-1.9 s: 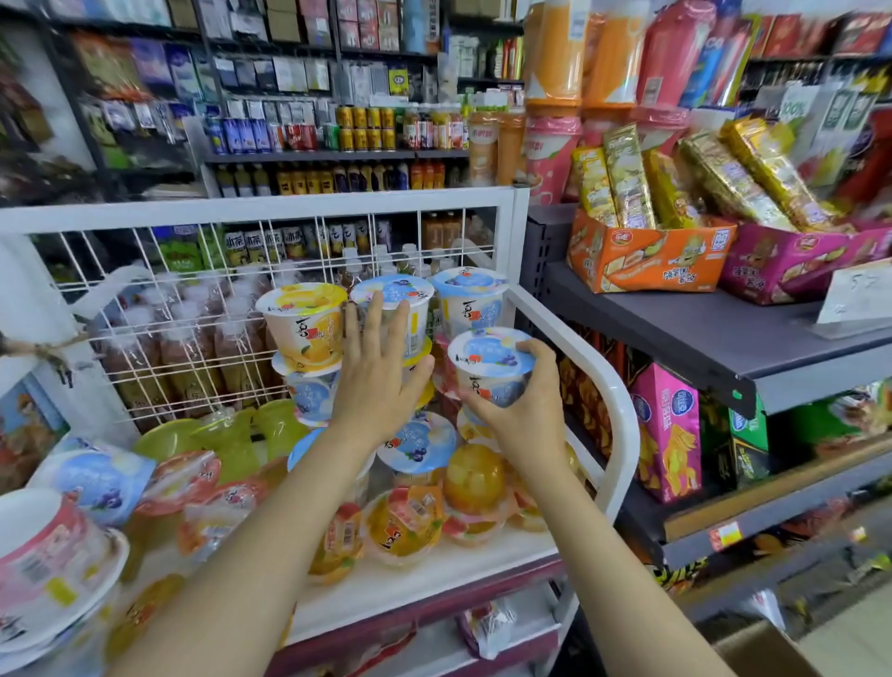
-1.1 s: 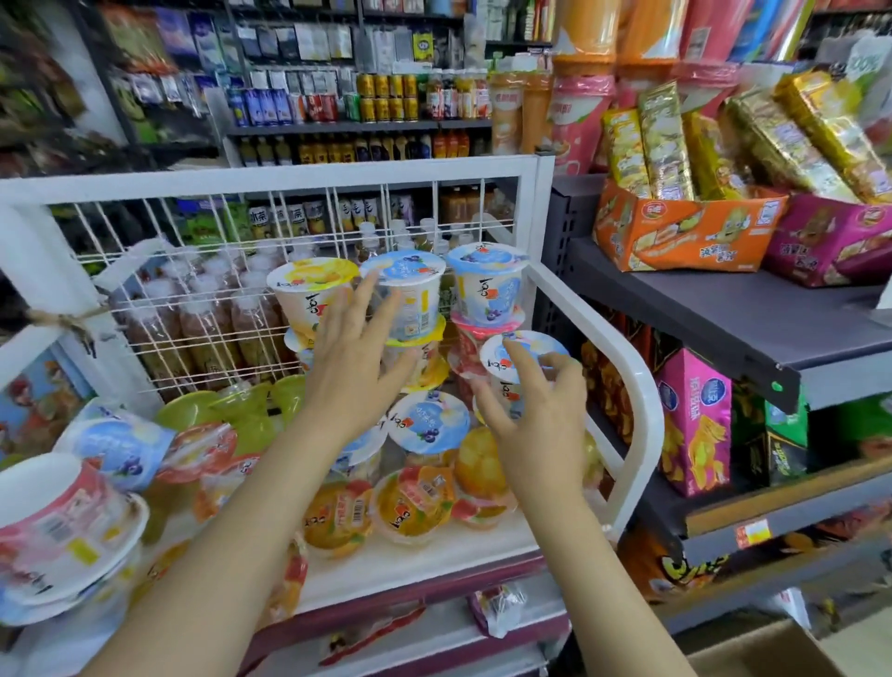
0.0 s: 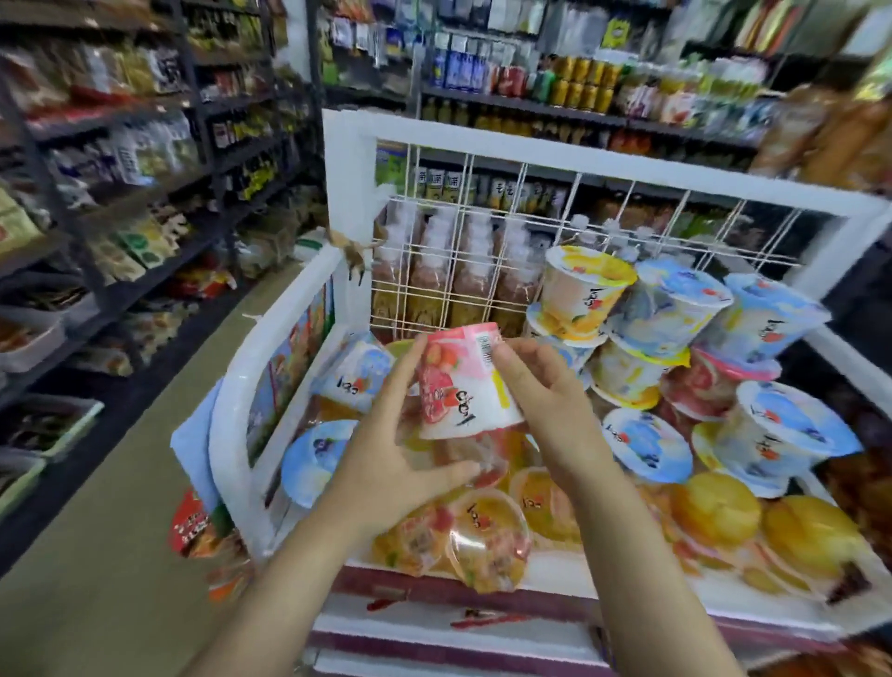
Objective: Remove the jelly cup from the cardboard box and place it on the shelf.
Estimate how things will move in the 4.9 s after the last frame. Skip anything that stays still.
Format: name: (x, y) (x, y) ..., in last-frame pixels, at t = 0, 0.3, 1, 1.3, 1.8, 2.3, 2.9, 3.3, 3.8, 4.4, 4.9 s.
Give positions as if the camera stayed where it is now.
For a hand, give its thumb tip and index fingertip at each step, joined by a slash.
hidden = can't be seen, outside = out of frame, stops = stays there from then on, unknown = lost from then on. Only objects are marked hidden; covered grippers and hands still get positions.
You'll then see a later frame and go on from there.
pink-lidded white jelly cup: (466, 381) (605, 392) (694, 413) (692, 417) (692, 425) stops
blue-lidded white jelly cup: (357, 374) (357, 374) (357, 374) (357, 374) (357, 374) (367, 369) (563, 374) (838, 353) (847, 385) stops
left hand: (477, 463)/(428, 343) (584, 398)/(578, 354) (698, 411)/(677, 385) (688, 416)/(674, 381) (399, 409)/(376, 377) (372, 405)/(329, 353) (535, 379)/(531, 337) (799, 377)/(786, 302) (812, 425)/(801, 344) (797, 441)/(782, 347) (644, 397)/(641, 380)
right hand: (493, 345)/(490, 350) (635, 397)/(630, 383) (703, 439)/(725, 395) (714, 441)/(743, 405) (443, 393)/(446, 351) (339, 392)/(365, 332) (579, 371)/(615, 306) (846, 385)/outside (802, 425)/outside (795, 433)/(855, 399) (737, 439)/(756, 420)

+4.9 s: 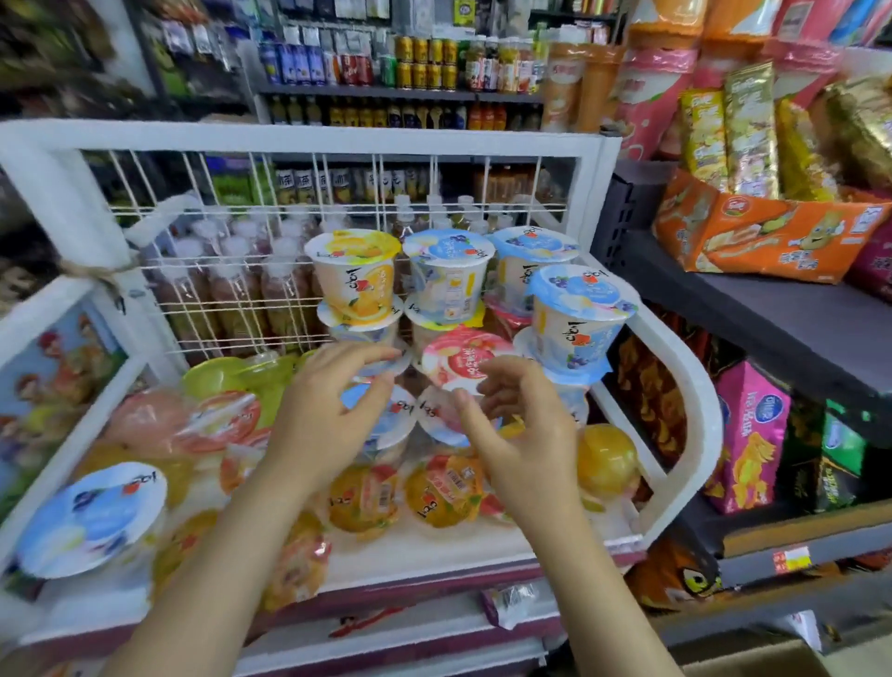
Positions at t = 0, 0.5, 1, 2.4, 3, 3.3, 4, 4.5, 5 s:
blue-lidded white jelly cup: (92, 521) (92, 521) (109, 505) (371, 379) stops
squat orange fruit jelly cup: (188, 547) (188, 547) (188, 547) (188, 547) (201, 544) (201, 554) (116, 550) hidden hidden
squat orange fruit jelly cup: (297, 561) (297, 561) (297, 561) (297, 561) (280, 539) (284, 547) (223, 554) (210, 548) (210, 548)
left hand: (388, 370)/(395, 353) (106, 541)/(93, 490) (107, 540)/(3, 488) (355, 400)/(350, 352) (231, 499)/(240, 449) (236, 548)/(222, 471) (139, 565)/(157, 510) (143, 544)/(180, 474) (207, 506)/(179, 424)
right hand: (456, 393)/(477, 369) (119, 540)/(117, 461) (124, 535)/(124, 453) (384, 415)/(395, 357) (224, 598)/(260, 479) (240, 608)/(259, 484) (160, 601)/(231, 541) (205, 558)/(240, 517) (220, 484)/(256, 438)

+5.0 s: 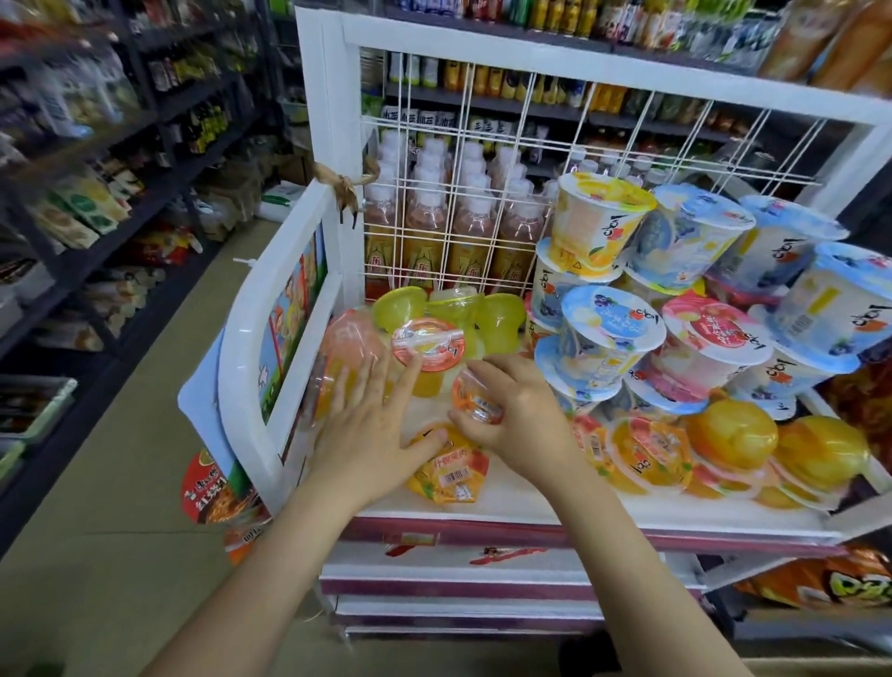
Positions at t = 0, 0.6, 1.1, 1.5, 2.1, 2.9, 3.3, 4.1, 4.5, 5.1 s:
tall red-lidded orange jelly cup: (428, 348) (420, 348) (446, 360) (451, 376) stops
tall red-lidded orange jelly cup: (479, 396) (498, 423) stops
green jelly cup: (400, 309) (400, 309) (400, 309) (400, 309) (404, 331) (400, 330) (397, 312) (387, 291) (378, 288) (384, 295)
left hand: (447, 424)/(417, 344) (410, 377)/(371, 315) (410, 379)/(369, 322) (408, 374)/(369, 325) (400, 370)/(375, 329) (400, 370)/(374, 328) (401, 371)/(377, 333) (402, 371)/(377, 336) (398, 373)/(380, 340) (394, 391)/(374, 372)
right hand: (455, 407)/(471, 370) (406, 359)/(404, 316) (424, 389)/(421, 327) (386, 296)/(392, 272) (373, 326)/(405, 301) (367, 323)/(399, 308) (372, 316)/(403, 289) (375, 320)/(415, 296) (364, 323)/(408, 301) (351, 348)/(339, 318)

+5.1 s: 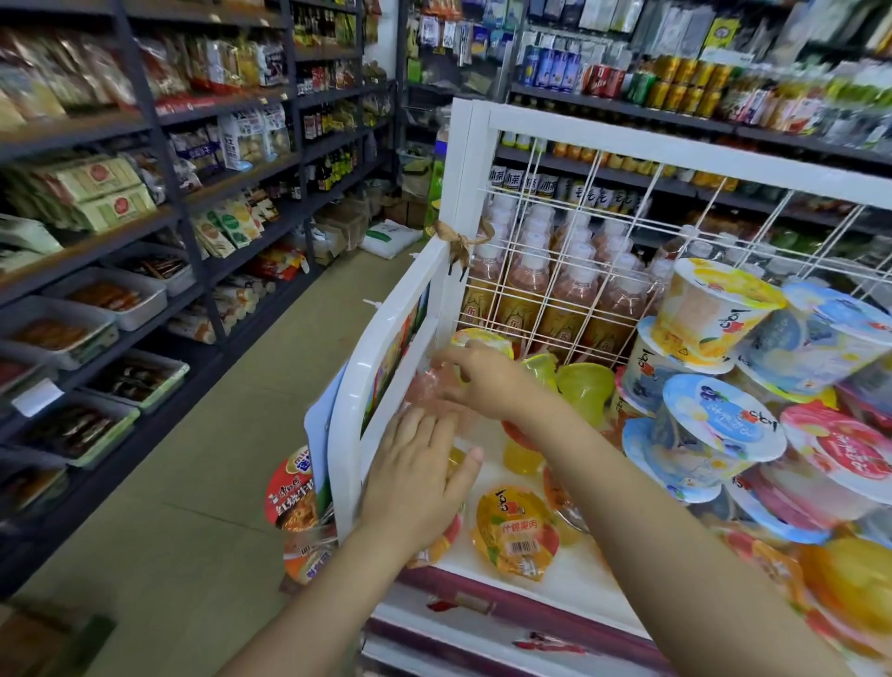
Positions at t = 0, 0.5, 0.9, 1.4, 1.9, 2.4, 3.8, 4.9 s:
pink jelly cup: (439, 389) (469, 407) (480, 394) (472, 398) (462, 395) (460, 391) (457, 383) (457, 383)
left hand: (476, 445)/(456, 419) (472, 447)/(451, 415) (472, 447)/(450, 413) (474, 446)/(446, 400) (476, 443)/(449, 390) (477, 439)/(455, 386) (482, 438)/(459, 382) (503, 431)/(479, 370)
right hand: (437, 392)/(431, 361) (445, 428)/(469, 387) (463, 414)/(513, 392) (453, 414)/(512, 405) (447, 416)/(502, 408) (457, 418)/(512, 405) (477, 367)/(502, 355) (513, 374)/(534, 362)

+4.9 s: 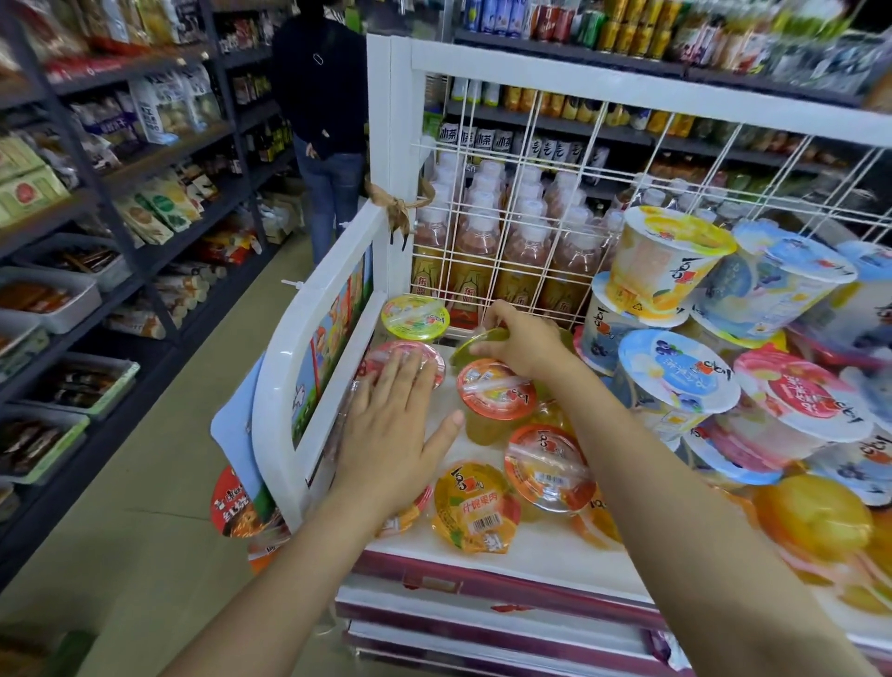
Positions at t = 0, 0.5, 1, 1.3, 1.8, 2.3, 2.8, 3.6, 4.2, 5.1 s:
tall red-lidded orange jelly cup: (549, 469) (549, 469) (549, 469) (549, 469) (549, 469) (549, 469) (549, 469) (549, 469) (546, 461) (542, 446)
green jelly cup: (481, 349) (478, 338) (474, 341) (476, 329) (479, 325) stops
left hand: (456, 409)/(429, 345) (455, 408)/(429, 346) (454, 408)/(429, 347) (453, 409)/(429, 347) (453, 408)/(430, 347) (453, 410)/(429, 352) (452, 410)/(429, 353) (445, 403)/(436, 356) (427, 416)/(407, 449) (466, 457)/(444, 453)
right hand: (470, 344)/(490, 330) (471, 325)/(503, 321) (460, 336)/(502, 330) (464, 347)/(508, 339) (462, 340)/(507, 315) (473, 334)/(504, 324) (463, 409)/(497, 366) (474, 399)/(496, 360) (442, 490)/(452, 445) (515, 458)/(506, 408)

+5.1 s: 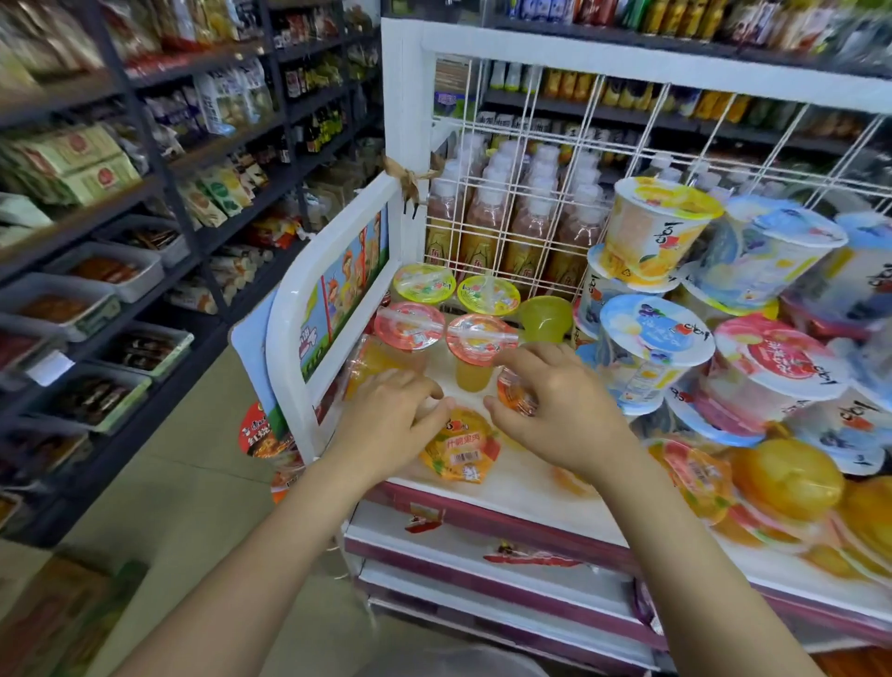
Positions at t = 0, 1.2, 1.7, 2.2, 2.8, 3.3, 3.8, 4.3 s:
tall red-lidded orange jelly cup: (519, 391) (449, 244) (424, 246) stops
tall amber jelly cup: (502, 347) (502, 347) (502, 347) (502, 347) (502, 347) (501, 367) (488, 378) (483, 377)
left hand: (451, 398)/(437, 400) (432, 337)/(415, 299) (436, 344)/(413, 304) (492, 343)/(492, 306) (490, 359)/(485, 315) (492, 351)/(493, 315) (486, 419)/(488, 346) (487, 419)/(488, 346)
right hand: (491, 396)/(492, 360) (436, 253)/(462, 227) (416, 263)/(439, 229) (510, 319)/(514, 313) (504, 319)/(504, 329) (520, 421)/(548, 381) (502, 409)/(556, 383) (512, 408)/(549, 390)

